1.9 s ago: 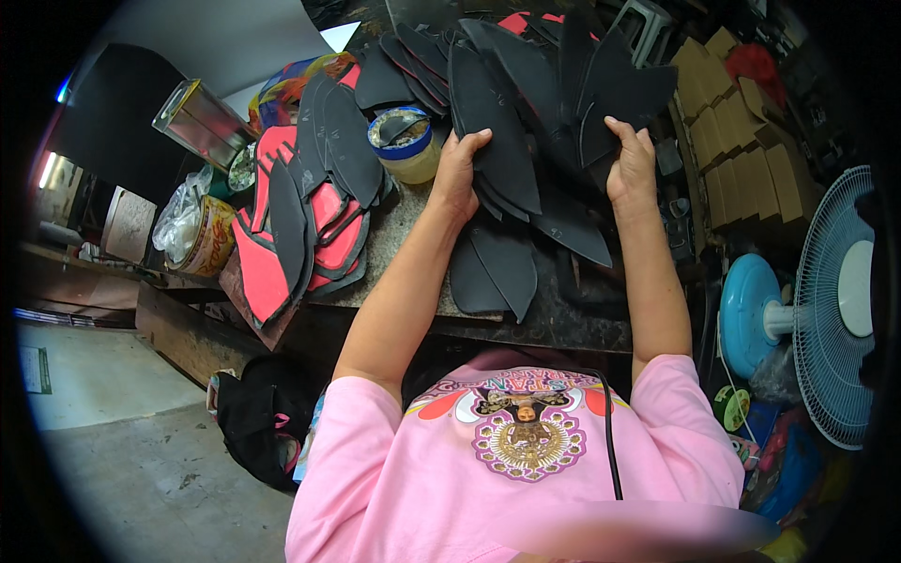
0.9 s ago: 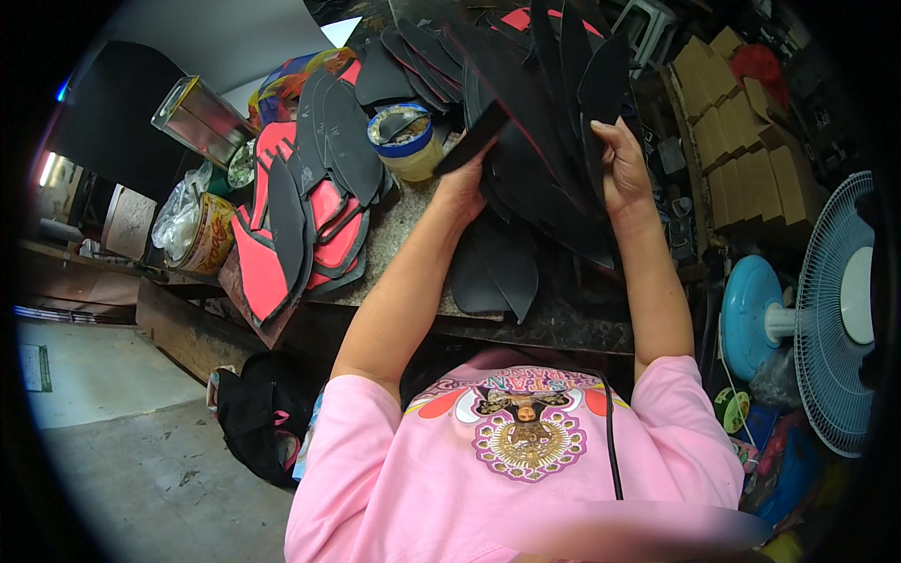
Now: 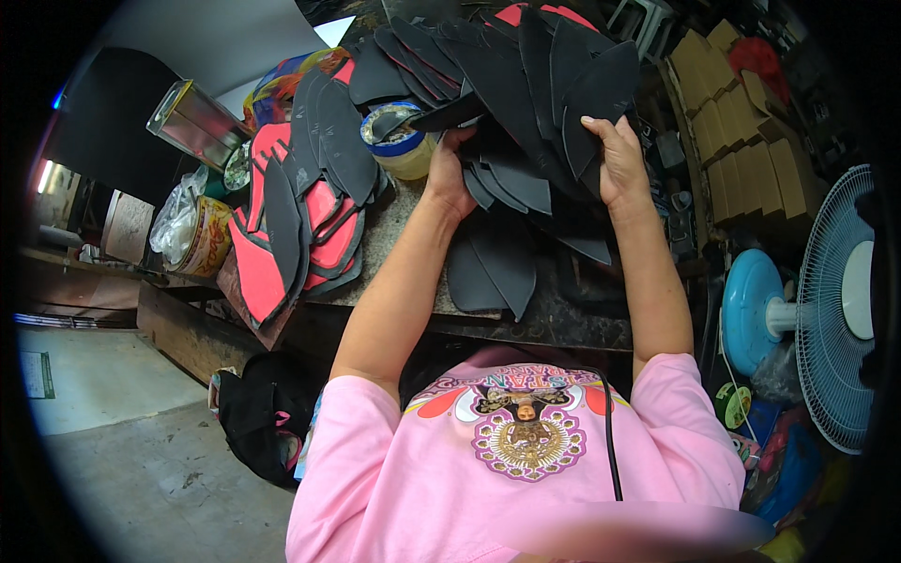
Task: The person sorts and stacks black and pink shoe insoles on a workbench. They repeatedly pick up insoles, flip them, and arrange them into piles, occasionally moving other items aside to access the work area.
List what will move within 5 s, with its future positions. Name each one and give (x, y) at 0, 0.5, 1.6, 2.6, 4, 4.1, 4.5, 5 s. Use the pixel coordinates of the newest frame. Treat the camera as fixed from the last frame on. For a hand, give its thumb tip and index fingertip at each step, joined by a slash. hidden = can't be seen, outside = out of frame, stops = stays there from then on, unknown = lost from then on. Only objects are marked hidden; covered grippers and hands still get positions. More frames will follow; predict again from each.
bunch of black insoles: (539, 115) (539, 117) (544, 116) (538, 123) (523, 136) (525, 136) (528, 116) (523, 122)
left hand: (471, 122)/(498, 116) (453, 115)/(497, 111) (482, 132)/(500, 127) (496, 135)/(490, 122) (487, 131)/(498, 123) (488, 131)/(496, 122) (486, 131)/(483, 118) (499, 126)/(488, 109)
right hand: (584, 117)/(590, 96) (583, 117)/(587, 96) (582, 116)/(585, 96) (582, 116)/(586, 96) (553, 137)/(553, 108) (558, 133)/(558, 106) (577, 119)/(581, 98) (558, 127)/(568, 103)

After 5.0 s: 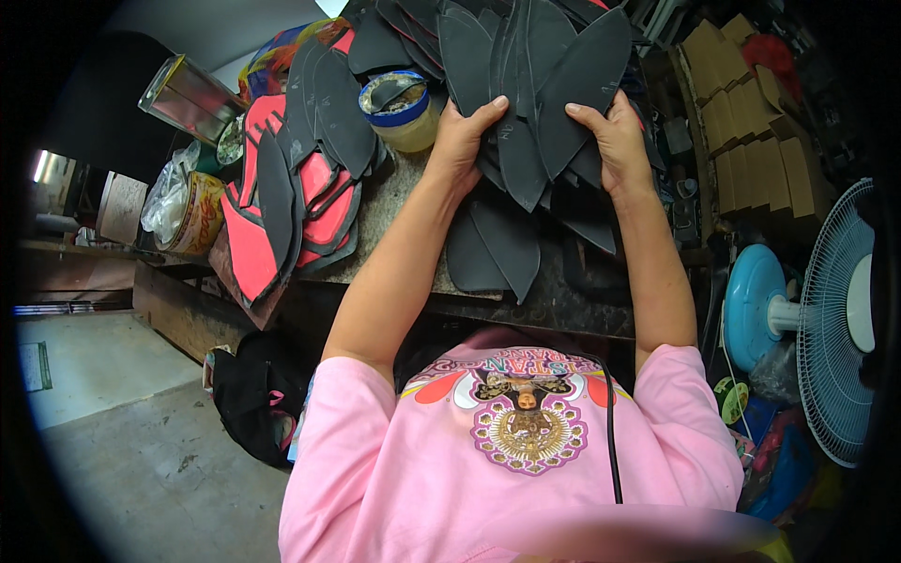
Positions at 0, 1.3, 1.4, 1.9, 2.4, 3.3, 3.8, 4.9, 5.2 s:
bunch of black insoles: (532, 96) (537, 90) (538, 91) (527, 118) (527, 105) (380, 195) (476, 169) (472, 158) (438, 149)
left hand: (506, 98)/(495, 81) (508, 114)/(493, 82) (510, 114)/(495, 84) (493, 103)/(479, 71) (458, 83)/(418, 49) (391, 240)/(362, 202) (420, 201)/(396, 166) (431, 172)/(430, 157) (481, 213)/(445, 173)
right hand: (569, 103)/(580, 80) (580, 95)/(593, 71) (579, 96)/(597, 71) (565, 124)/(567, 70) (571, 109)/(579, 74) (607, 83)/(617, 63) (577, 107)/(570, 75) (495, 186)/(505, 88) (475, 214)/(482, 103)

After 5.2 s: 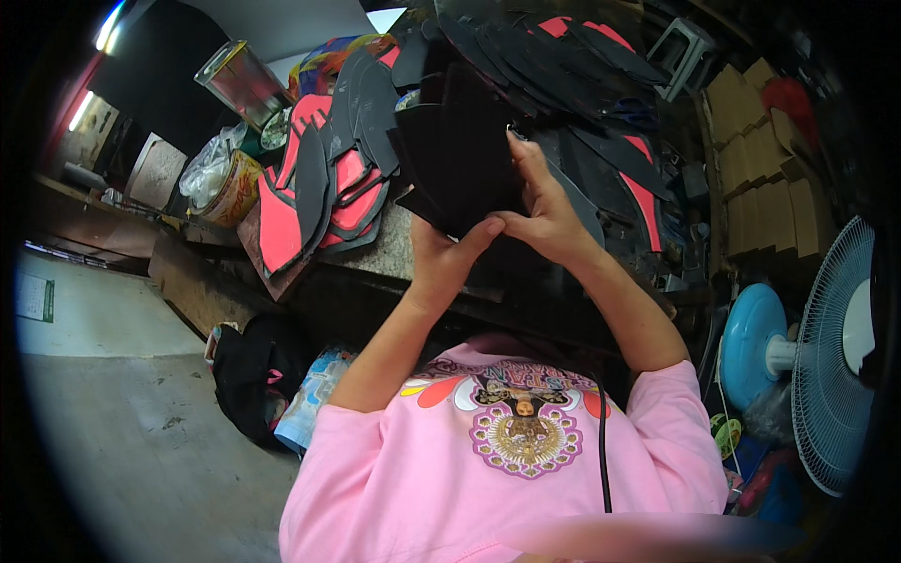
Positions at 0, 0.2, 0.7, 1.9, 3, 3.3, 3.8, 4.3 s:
bunch of black insoles: (458, 152) (438, 147) (580, 53) (542, 69) (552, 113) stops
black leaf-shaped insole: (513, 185) (513, 185) (513, 185) (513, 185) (503, 169) (474, 187) (370, 238) (415, 262)
black leaf-shaped insole: (514, 251) (514, 251) (514, 251) (514, 251) (514, 251) (514, 251) (514, 251) (501, 205)
left hand: (490, 216)/(463, 179) (464, 204)/(437, 174) (460, 231)/(444, 197) (461, 227)/(451, 213) (529, 236)/(540, 207) (440, 229)/(458, 208) (292, 261)/(289, 236) (379, 222)/(358, 180)
right hand: (485, 218)/(501, 122) (474, 231)/(490, 126) (592, 92)/(607, 65) (569, 88)/(561, 64) (588, 233)/(600, 201) (588, 234)/(598, 204) (562, 272)/(560, 224) (538, 261)/(532, 244)

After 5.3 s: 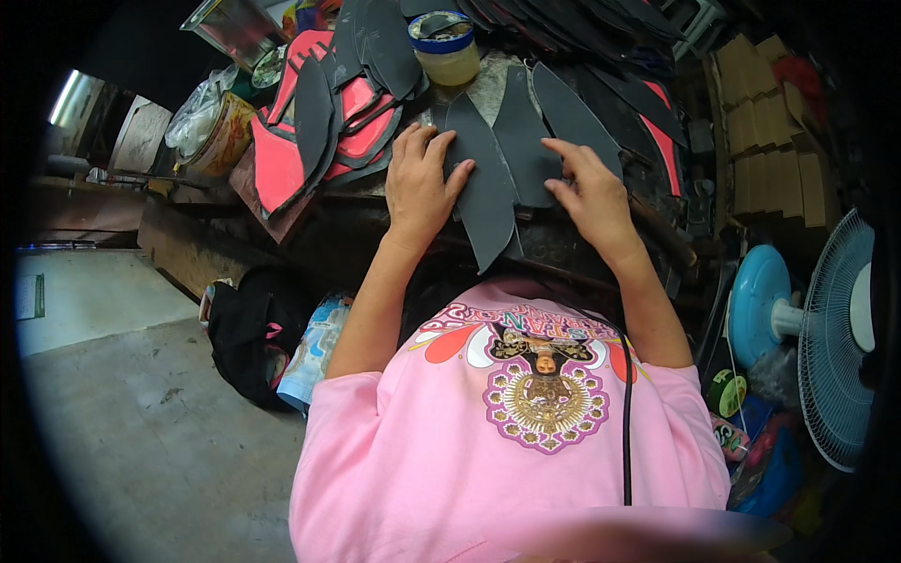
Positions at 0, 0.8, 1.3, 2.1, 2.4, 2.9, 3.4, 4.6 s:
black leaf-shaped insole: (480, 183) (486, 175) (455, 122) stops
wide black and pink piece: (527, 145) (576, 110) (505, 172) stops
black leaf-shaped insole: (576, 118) (576, 118) (579, 132) (611, 84) outside hidden hidden hidden
left hand: (468, 163)/(449, 131) (470, 155)/(454, 127) (472, 150)/(447, 117) (472, 156)/(454, 131) (471, 158)/(454, 135) (477, 155)/(458, 136) (478, 152)/(462, 130) (232, 24)/(195, 28)
right hand: (555, 181)/(548, 146) (620, 136)/(622, 113) (611, 169)/(624, 135) (650, 135)/(637, 103) (701, 23)/outside (561, 104)/(561, 82) (518, 153)/(512, 141) (524, 157)/(512, 136)

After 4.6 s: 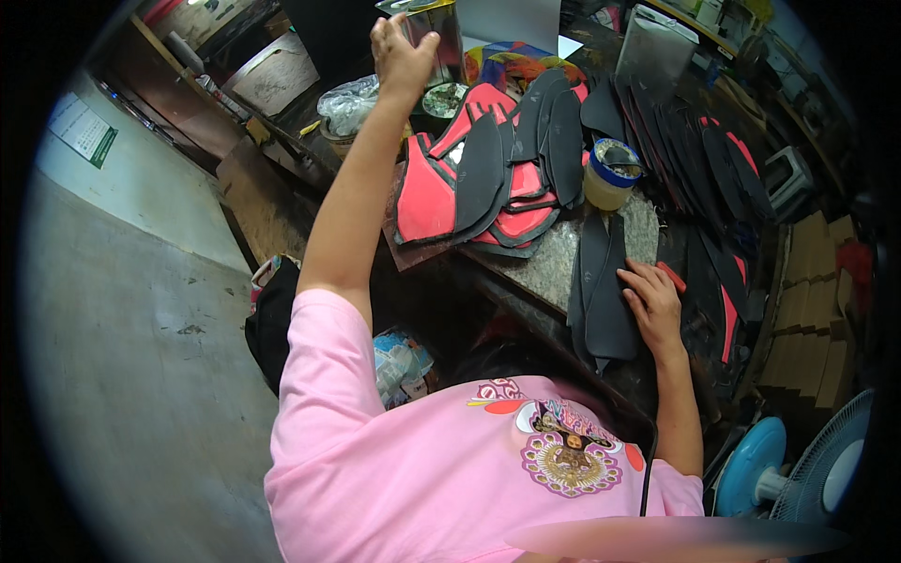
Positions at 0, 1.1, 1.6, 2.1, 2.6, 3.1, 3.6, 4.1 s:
rectangular metal tin: (434, 39) (434, 38) (419, 31) (438, 33) (441, 41) (434, 38) (446, 40) (459, 45)
round metal tin cap: hidden (432, 7) (430, 18) (456, 17) (463, 22) (463, 17) (490, 29) hidden
left hand: (437, 38)/(400, 17) (406, 17)/(390, 10) (407, 31)/(371, 24) (419, 20)/(387, 13) (413, 5)/outside (403, 3)/outside (414, 3)/outside (414, 8)/(408, 1)
right hand: (627, 292)/(625, 271) (582, 162)/(570, 140) (410, 18)/outside (433, 22)/(452, 20) (440, 27)/(452, 26) (439, 28)/(447, 6) (470, 33)/(473, 14) (486, 51)/(495, 43)

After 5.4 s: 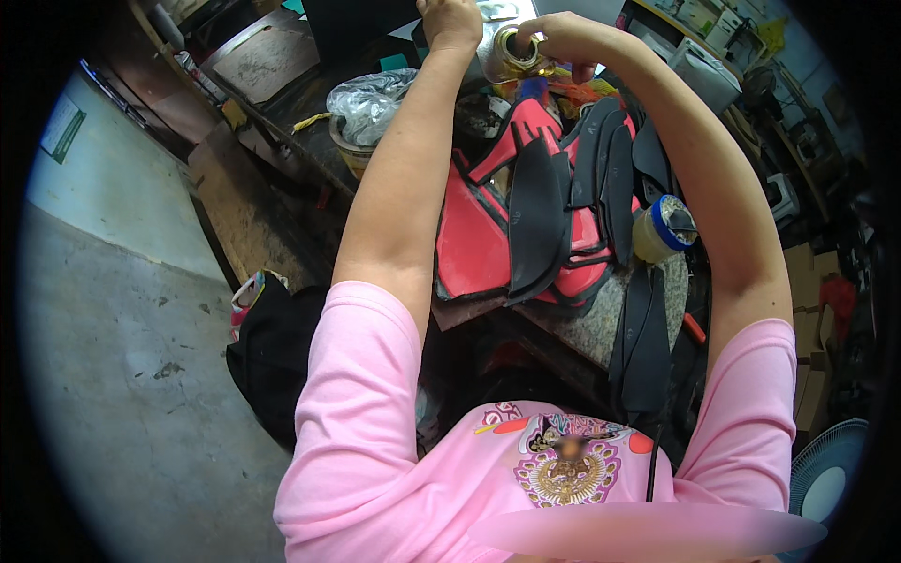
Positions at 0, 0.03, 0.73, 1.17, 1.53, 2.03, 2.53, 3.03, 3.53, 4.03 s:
rectangular metal tin: (500, 39) (501, 39) (499, 27) (497, 28) (494, 22) (484, 16) (450, 32) hidden hidden hidden
left hand: outside outside outside outside outside outside outside (608, 76)/(600, 50) (664, 330)/(657, 288) (649, 318)/(655, 295)
right hand: (545, 54)/(534, 42) (544, 54)/(536, 39) (530, 15)/(526, 13) outside outside outside outside (750, 295)/(789, 244) (727, 333)/(761, 290) (752, 367)/(736, 313)

